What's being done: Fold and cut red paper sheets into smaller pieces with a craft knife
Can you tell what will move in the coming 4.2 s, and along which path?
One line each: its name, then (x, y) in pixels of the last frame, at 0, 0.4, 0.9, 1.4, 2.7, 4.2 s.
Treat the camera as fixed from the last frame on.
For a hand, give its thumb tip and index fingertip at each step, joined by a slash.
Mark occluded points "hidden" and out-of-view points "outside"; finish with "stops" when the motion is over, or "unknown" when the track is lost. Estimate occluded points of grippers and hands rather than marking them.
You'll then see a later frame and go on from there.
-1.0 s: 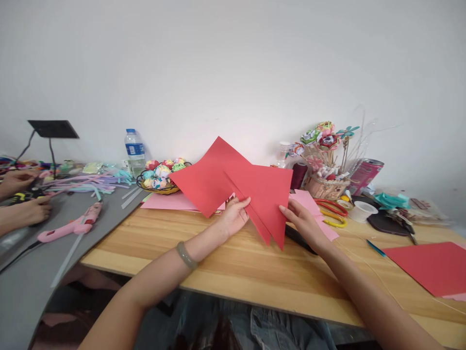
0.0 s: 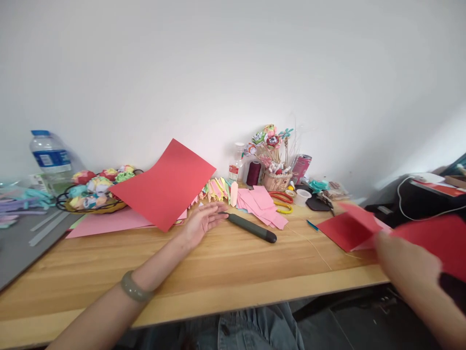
red paper triangle: (368, 220) (335, 222) stops
red paper triangle: (437, 238) (367, 229) (347, 226) stops
rectangular red paper sheet: (165, 185) (165, 185) (165, 185) (173, 181) (241, 288) (221, 261)
dark green craft knife: (252, 227) (252, 227) (252, 227) (242, 220) (288, 220) (288, 220)
left hand: (218, 208)/(223, 204) (218, 208)/(223, 205) (189, 192)/(192, 191) (163, 192)/(150, 173) (144, 332)/outside (251, 310)/(250, 268)
right hand: (369, 229)/(358, 241) (337, 237)/(336, 243) (296, 238)/(284, 231) (259, 232)/(254, 219) unknown

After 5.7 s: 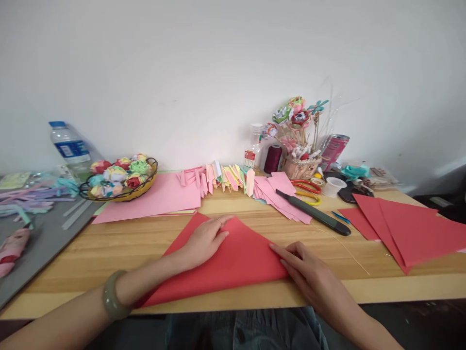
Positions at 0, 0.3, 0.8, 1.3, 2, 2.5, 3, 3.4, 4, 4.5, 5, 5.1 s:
rectangular red paper sheet: (226, 261) (219, 265) (222, 247) (222, 256) (226, 248) (227, 249) (228, 247) (227, 247) (220, 245) (225, 252) (217, 257) (219, 256)
left hand: (225, 231)/(233, 219) (211, 255)/(225, 245) (220, 241)/(231, 230) (220, 243)/(231, 229) (220, 239)/(232, 224) (221, 238)/(235, 223) (227, 240)/(232, 223) (226, 238)/(233, 221) (224, 233)/(233, 218) (224, 254)/(231, 224) (224, 239)/(231, 221) (222, 237)/(231, 221)
right hand: (285, 260)/(268, 244) (275, 261)/(263, 249) (260, 244)/(253, 225) (246, 262)/(237, 235) (260, 267)/(243, 235) (262, 265)/(244, 236) (262, 262)/(244, 228) (258, 257)/(242, 225) (257, 259)/(242, 229) (252, 281)/(243, 246) (235, 275)/(233, 239) (235, 276)/(233, 239)

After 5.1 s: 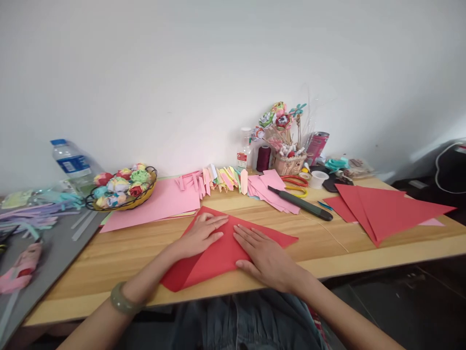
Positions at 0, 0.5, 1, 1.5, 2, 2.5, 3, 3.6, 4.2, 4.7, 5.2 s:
rectangular red paper sheet: (221, 250) (220, 249) (217, 247) (222, 245) (220, 244) (179, 224) (221, 245) (222, 258) (235, 268) (237, 267) (241, 266)
left hand: (223, 233)/(229, 219) (221, 232)/(230, 220) (220, 237)/(228, 223) (218, 240)/(227, 223) (219, 239)/(227, 223) (267, 216)/(273, 208) (273, 185)/(280, 176) (274, 184)/(274, 184) (280, 180)/(269, 182) stops
right hand: (236, 264)/(232, 234) (231, 261)/(227, 230) (230, 262)/(225, 229) (295, 263)/(281, 236) (290, 232)/(280, 228) (282, 205)/(272, 203) (272, 166)/(271, 176) (274, 158)/(275, 179) (274, 155)/(258, 160) (270, 150)/(261, 164) (287, 131)/(261, 156)

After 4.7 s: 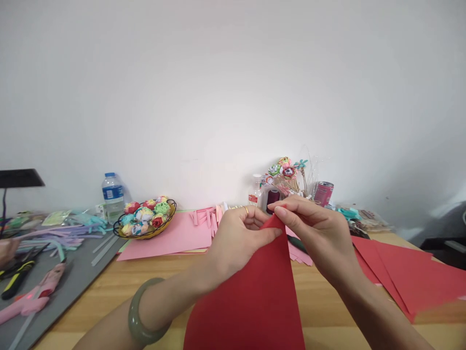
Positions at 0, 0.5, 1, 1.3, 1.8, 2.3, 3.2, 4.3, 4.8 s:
rectangular red paper sheet: (251, 301) (255, 302) (258, 301) (260, 301) (259, 302) (261, 302) (253, 248) (241, 285) (246, 284)
left hand: (283, 230)/(277, 231) (285, 231)/(275, 232) (284, 230)/(276, 231) (287, 233)/(277, 233) (287, 231)/(280, 234) (288, 233)/(278, 236) (219, 287)/(224, 301) (241, 301)/(232, 271) (240, 287)/(248, 274)
right hand: (276, 208)/(270, 216) (287, 197)/(270, 210) (277, 205)/(280, 213) (290, 198)/(279, 204) (291, 196)/(282, 209) (283, 203)/(276, 210) (306, 201)/(306, 205) (311, 300)/(299, 287) (330, 312)/(313, 287)

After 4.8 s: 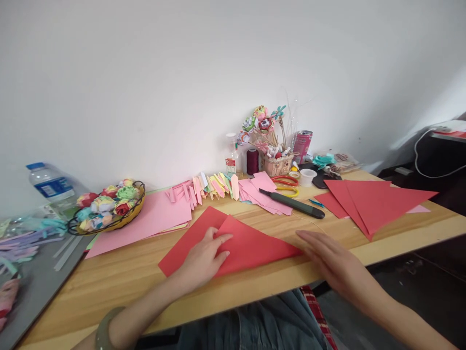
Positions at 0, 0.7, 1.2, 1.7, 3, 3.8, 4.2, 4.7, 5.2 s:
rectangular red paper sheet: (230, 246) (225, 244) (225, 244) (225, 242) hidden (228, 229) (227, 237) (223, 241) (221, 236)
left hand: (225, 251)/(232, 236) (227, 231)/(232, 222) (226, 228)/(232, 219) (225, 226)/(231, 218) unknown
right hand: (308, 251)/(293, 234) (281, 287)/(272, 252) (280, 287)/(272, 252) (281, 280)/(270, 246) (324, 257)/(316, 230) (233, 289)/(215, 249) outside/(159, 290) (257, 298)/(239, 253) (295, 287)/(283, 240)

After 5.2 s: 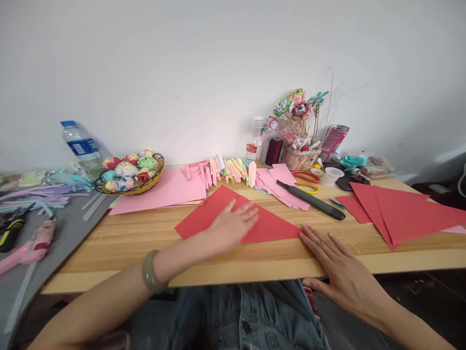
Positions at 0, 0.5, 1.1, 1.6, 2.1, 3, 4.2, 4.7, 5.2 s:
rectangular red paper sheet: (234, 218) (234, 222) (235, 220) (235, 220) (222, 252) (255, 214) (246, 221) stops
left hand: (254, 230)/(264, 220) (275, 265)/(281, 242) (217, 268)/(226, 243) (195, 273)/(203, 250) (156, 300)/(175, 283) (172, 208)/(175, 204) (207, 231)/(198, 240) stops
right hand: (303, 279)/(300, 234) (299, 277)/(303, 236) (300, 279)/(310, 230) (301, 279)/(310, 233) (305, 261)/(301, 252) (290, 191)/(280, 187) (271, 235)/(279, 246) (269, 237)/(277, 245) (269, 238)/(283, 245)

